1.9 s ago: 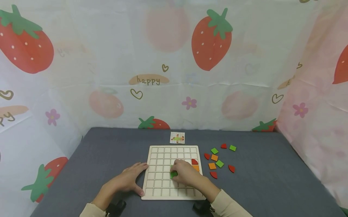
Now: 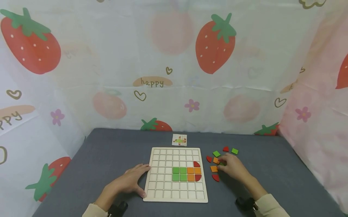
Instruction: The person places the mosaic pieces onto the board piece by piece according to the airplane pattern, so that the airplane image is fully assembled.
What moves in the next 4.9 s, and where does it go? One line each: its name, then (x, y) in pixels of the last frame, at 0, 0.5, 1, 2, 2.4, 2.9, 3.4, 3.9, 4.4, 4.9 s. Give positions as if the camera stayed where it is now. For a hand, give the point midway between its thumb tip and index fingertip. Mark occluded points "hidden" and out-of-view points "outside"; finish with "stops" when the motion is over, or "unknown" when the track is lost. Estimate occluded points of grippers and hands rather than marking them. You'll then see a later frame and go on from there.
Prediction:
green square tile: (222, 166) (222, 165) (222, 165) (214, 163) (204, 163) (190, 162) (180, 163) (172, 166) (169, 168) (168, 168)
right hand: (212, 160) (213, 163) (213, 163) (207, 160) (197, 160) (185, 159) (176, 160) (167, 162) (165, 166) (166, 166)

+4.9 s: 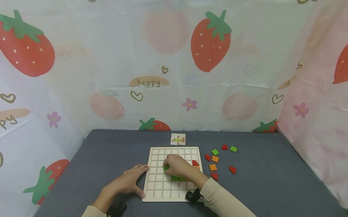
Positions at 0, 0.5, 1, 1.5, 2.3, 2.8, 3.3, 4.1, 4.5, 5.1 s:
right hand: (164, 166) (164, 166) (165, 165) (173, 157) (204, 144) (216, 141) (224, 143) (225, 146) stops

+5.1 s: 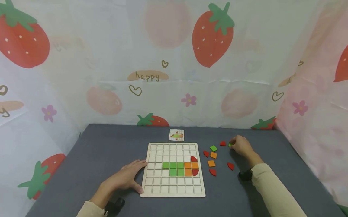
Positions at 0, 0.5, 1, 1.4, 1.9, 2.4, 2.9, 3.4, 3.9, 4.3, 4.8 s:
green square tile: (231, 145) (231, 145) (228, 146) (220, 146) (203, 151) (188, 157) (177, 162) (168, 168) (165, 171) stops
right hand: (224, 143) (223, 143) (221, 143) (214, 143) (197, 149) (183, 155) (172, 160) (164, 165) (162, 168) (162, 169) (163, 166)

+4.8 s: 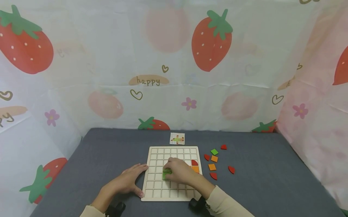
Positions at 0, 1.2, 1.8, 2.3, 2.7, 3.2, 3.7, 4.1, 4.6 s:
right hand: (164, 169) (195, 148) (205, 147) (207, 149) (208, 149) (207, 150) (207, 149) stops

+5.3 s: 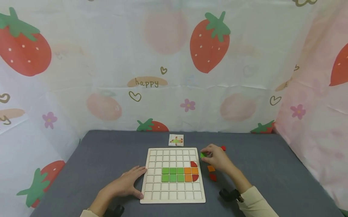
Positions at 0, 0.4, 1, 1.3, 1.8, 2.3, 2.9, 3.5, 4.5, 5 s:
green square tile: (203, 156) (197, 158) (185, 159) (179, 160) (170, 165) (165, 168) (161, 172) (158, 175) stops
right hand: (197, 153) (191, 155) (180, 155) (175, 157) (166, 161) (161, 164) (157, 168) (155, 172) (155, 174) (155, 171)

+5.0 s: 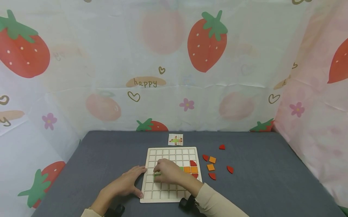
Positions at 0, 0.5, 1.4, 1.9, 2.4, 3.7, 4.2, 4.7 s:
right hand: (154, 171) (169, 163) (202, 160) (216, 162) (222, 167) stops

